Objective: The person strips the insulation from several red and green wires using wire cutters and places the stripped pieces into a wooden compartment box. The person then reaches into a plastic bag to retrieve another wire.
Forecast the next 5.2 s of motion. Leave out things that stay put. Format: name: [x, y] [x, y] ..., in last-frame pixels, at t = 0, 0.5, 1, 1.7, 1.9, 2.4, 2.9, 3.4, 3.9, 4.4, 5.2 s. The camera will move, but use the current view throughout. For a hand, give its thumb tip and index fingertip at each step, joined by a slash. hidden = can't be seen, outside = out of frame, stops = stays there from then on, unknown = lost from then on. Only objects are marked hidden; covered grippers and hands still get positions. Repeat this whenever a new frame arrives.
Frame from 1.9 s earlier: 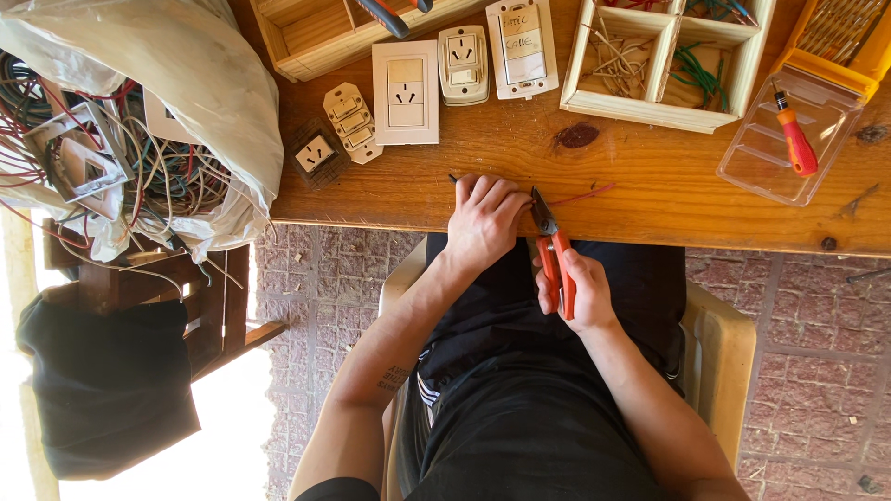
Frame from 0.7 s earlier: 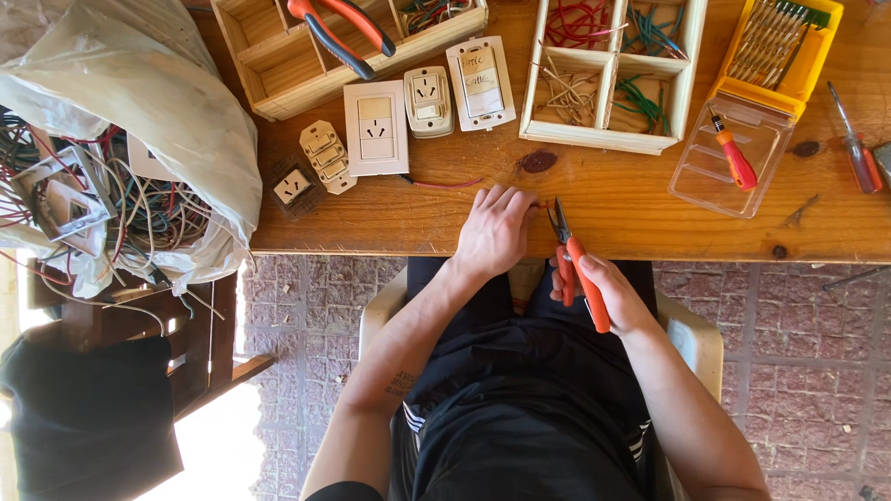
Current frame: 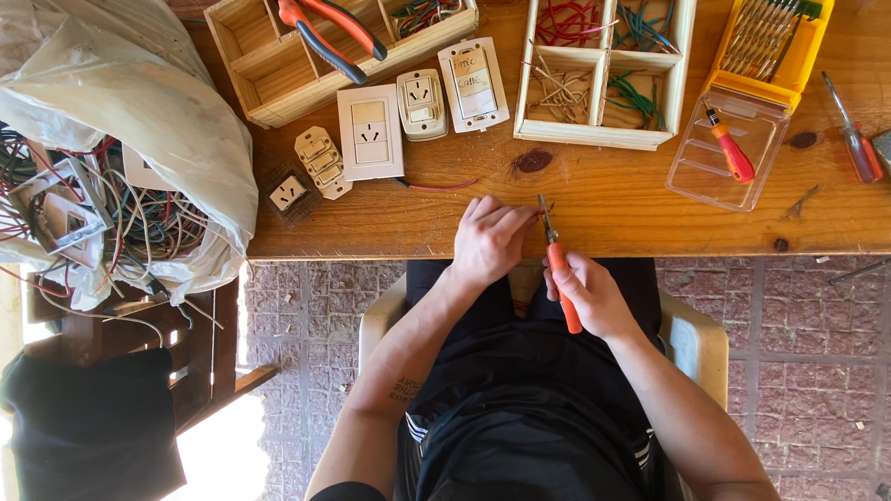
orange-handled spring wire cutters: [557, 259] [564, 259] [557, 264] [562, 265] [559, 264] [561, 267] [563, 275] [559, 262] [571, 271] [559, 199] [553, 185]
short red wire: [537, 212] [538, 211] [531, 214] [535, 216] [532, 213] [536, 214] [531, 223] [532, 219] [537, 218] [520, 214] [539, 239]
left hand: [532, 216]/[534, 212] [533, 214]/[530, 212] [525, 216]/[519, 213] [531, 216]/[528, 216] [534, 214]/[527, 213] [534, 217]/[531, 214] [531, 224]/[525, 223] [528, 217]/[536, 234] [535, 222]/[531, 219] [517, 217]/[516, 208] [532, 238]/[532, 236]
right hand: [554, 269]/[545, 275] [561, 269]/[554, 286] [556, 274]/[547, 291] [570, 273]/[546, 283] [563, 273]/[545, 284] [557, 284]/[554, 291] [568, 288]/[555, 300] [553, 296]/[569, 263] [571, 288]/[561, 291] [551, 234]/[585, 188] [550, 236]/[549, 246]

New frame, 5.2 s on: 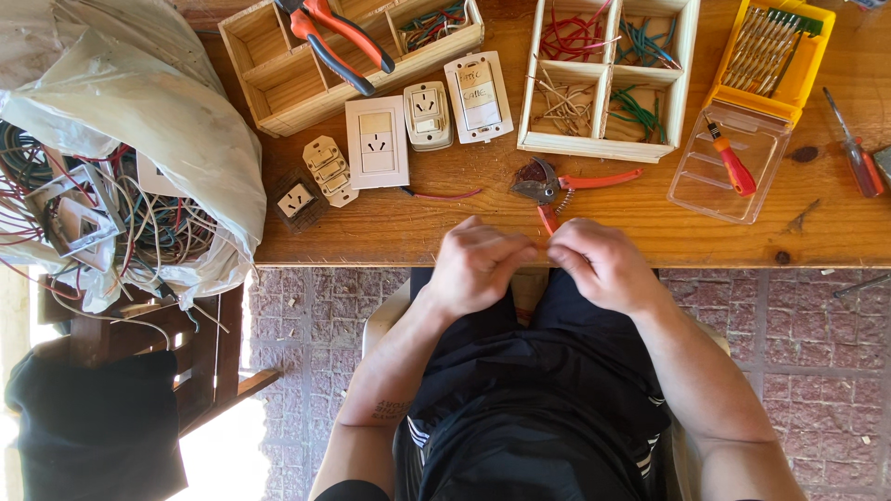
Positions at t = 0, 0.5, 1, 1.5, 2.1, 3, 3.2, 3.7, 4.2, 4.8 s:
orange-handled spring wire cutters: [558, 193] [558, 193] [558, 193] [558, 193] [569, 230] [544, 257] stops
short red wire: [540, 249] [484, 207] [498, 194] [497, 198] [488, 191] [517, 213] [524, 214] [522, 213] [522, 211] [513, 210]
left hand: [533, 248]/[533, 246] [479, 211]/[485, 209] [496, 196]/[495, 197] [488, 202]/[491, 203] [481, 197]/[486, 190] [518, 215]/[513, 213] [521, 216]/[519, 215] [521, 218]/[516, 211] [517, 216]/[515, 208] [521, 216]/[508, 206]
right hand: [551, 246]/[550, 256] [607, 184]/[602, 172] [427, 10]/outside [527, 183]/[529, 166] [559, 248]/[576, 215] [540, 271]/[532, 247] [543, 273]/[538, 249] [541, 277]/[543, 248] [543, 276]/[546, 247] [540, 278]/[541, 253]

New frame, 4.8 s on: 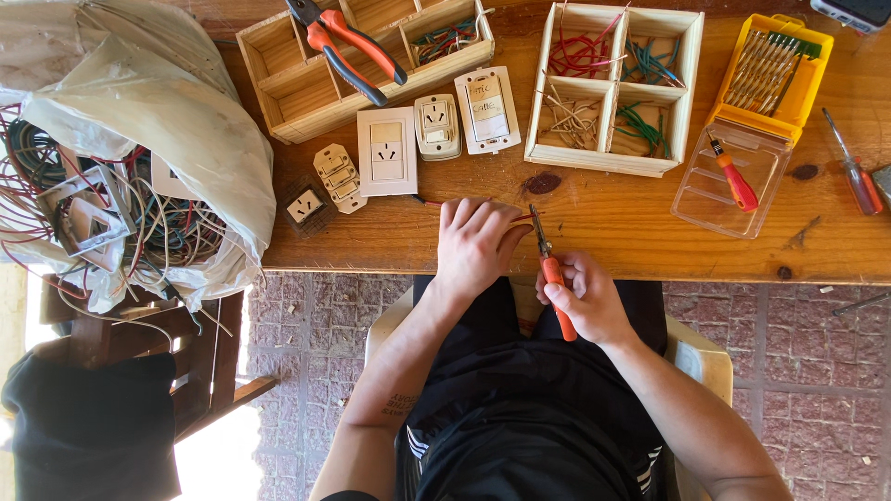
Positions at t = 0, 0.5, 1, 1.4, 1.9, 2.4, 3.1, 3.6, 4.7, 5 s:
orange-handled spring wire cutters: [551, 270] [550, 274] [552, 236] [552, 209] stops
short red wire: [522, 218] [515, 220] [507, 214] [532, 236] [541, 259] [392, 222] [478, 229] [514, 237] [564, 272] [562, 273]
left hand: [529, 225]/[517, 214] [507, 208]/[512, 243] [503, 216]/[502, 210] [529, 238]/[527, 232] [533, 261]/[526, 256] [380, 223]/[391, 221] [476, 230]/[473, 229] [513, 240]/[508, 229] [555, 263]/[539, 277] [567, 277]/[540, 277]
right hand: [546, 287]/[547, 262] [542, 292]/[550, 260] [537, 271]/[572, 231] [539, 241]/[541, 207] [550, 261]/[550, 256] [657, 197]/[657, 201] [477, 73]/[480, 111] [527, 227]/[526, 254] [574, 266]/[578, 282] [575, 264]/[573, 290]

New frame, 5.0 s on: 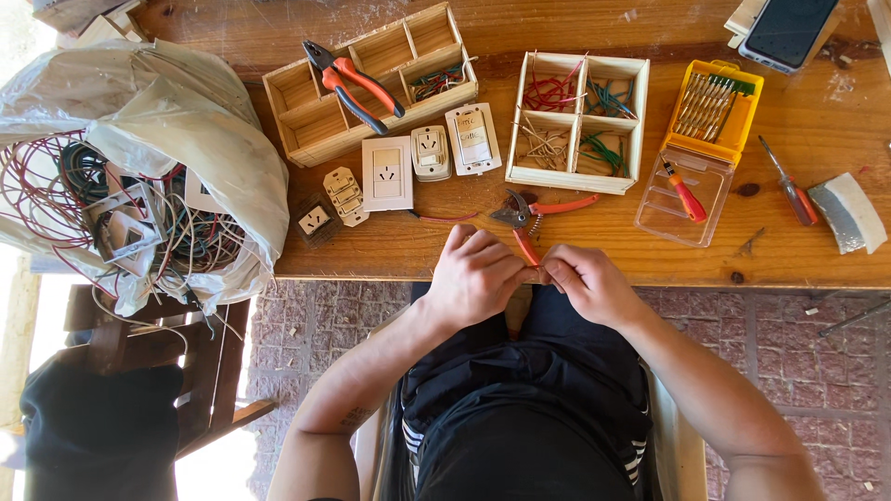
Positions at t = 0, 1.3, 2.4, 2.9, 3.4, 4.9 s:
orange-handled spring wire cutters: [532, 220] [532, 220] [532, 220] [533, 222] [566, 255] [555, 280]
short red wire: [535, 267] [534, 257] [510, 223] [505, 217] [504, 219] [537, 226]
left hand: [537, 268]/[515, 270] [532, 257]/[508, 262] [486, 217]/[490, 207] [509, 234]/[503, 218] [493, 229]/[497, 222] [527, 227]/[527, 230]
right hand: [546, 260]/[546, 284] [539, 256]/[537, 261] [559, 240]/[544, 251] [516, 271]/[566, 203] [557, 273]/[552, 247] [549, 306]/[549, 279]

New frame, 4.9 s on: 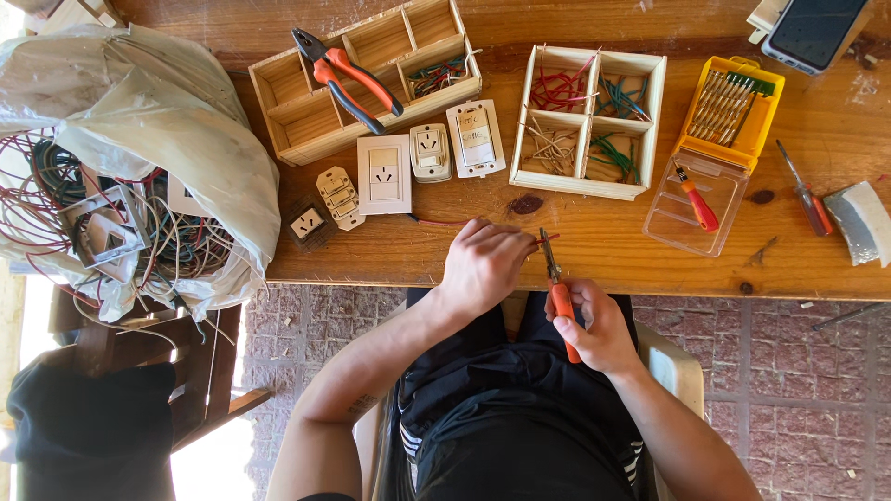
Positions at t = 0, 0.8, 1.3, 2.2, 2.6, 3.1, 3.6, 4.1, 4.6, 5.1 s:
orange-handled spring wire cutters: [560, 292] [558, 292] [561, 297] [564, 267] [535, 233] stops
short red wire: [543, 239] [546, 241] [549, 247] [511, 229] [521, 246] [539, 260] [538, 275] [542, 277] stops
left hand: [532, 241]/[532, 243] [540, 244]/[537, 242] [541, 255]/[544, 260] [504, 236]/[510, 240] [518, 252]/[516, 245] [531, 262]/[532, 262] [528, 278]/[528, 276] [532, 278]/[536, 280] stops
right hand: [553, 320]/[553, 290] [550, 324]/[555, 289] [556, 331]/[558, 292] [563, 304]/[578, 251] [525, 269]/[539, 217] [544, 256]/[541, 292] [544, 274]/[540, 274] [551, 279]/[546, 274] [553, 279]/[554, 275] [553, 271]/[566, 276]

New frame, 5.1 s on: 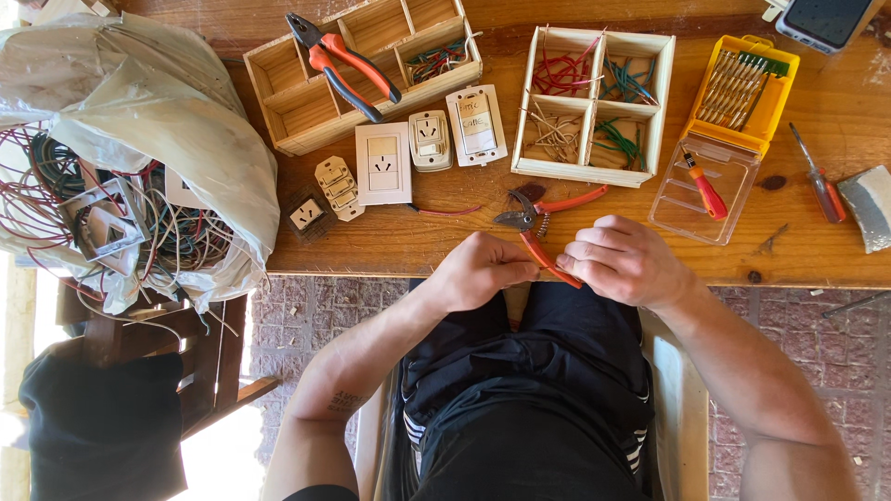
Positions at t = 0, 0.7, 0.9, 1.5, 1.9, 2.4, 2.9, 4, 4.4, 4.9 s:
orange-handled spring wire cutters: [539, 223] [539, 223] [539, 223] [539, 223] [539, 223] [539, 223] [539, 223] [539, 223] [541, 229] [567, 274]
short red wire: [547, 267] [493, 247] [492, 253] [491, 242] [525, 250] [526, 242] [564, 160] hidden hidden hidden
red wire with black tip: [445, 212] [445, 212] [445, 212] [445, 212] [445, 212] [445, 212] [445, 212] [448, 205] [475, 215] [483, 201]
left hand: [532, 269]/[537, 276] [483, 250]/[489, 258] [487, 254]/[492, 262] [478, 241]/[487, 235] [512, 249]/[517, 254] [526, 246]/[522, 235] [516, 188]/[515, 179] [452, 222]/[446, 202] [472, 219]/[472, 216] [484, 209]/[484, 207]
right hand: [557, 260]/[569, 265] [506, 146]/[515, 147] [444, 56]/[446, 51] [492, 226]/[501, 261] [528, 253]/[533, 251] [564, 243]/[563, 241] [602, 169]/[602, 171] [530, 250]/[553, 180] [546, 263]/[567, 215] [570, 286]/[552, 259]

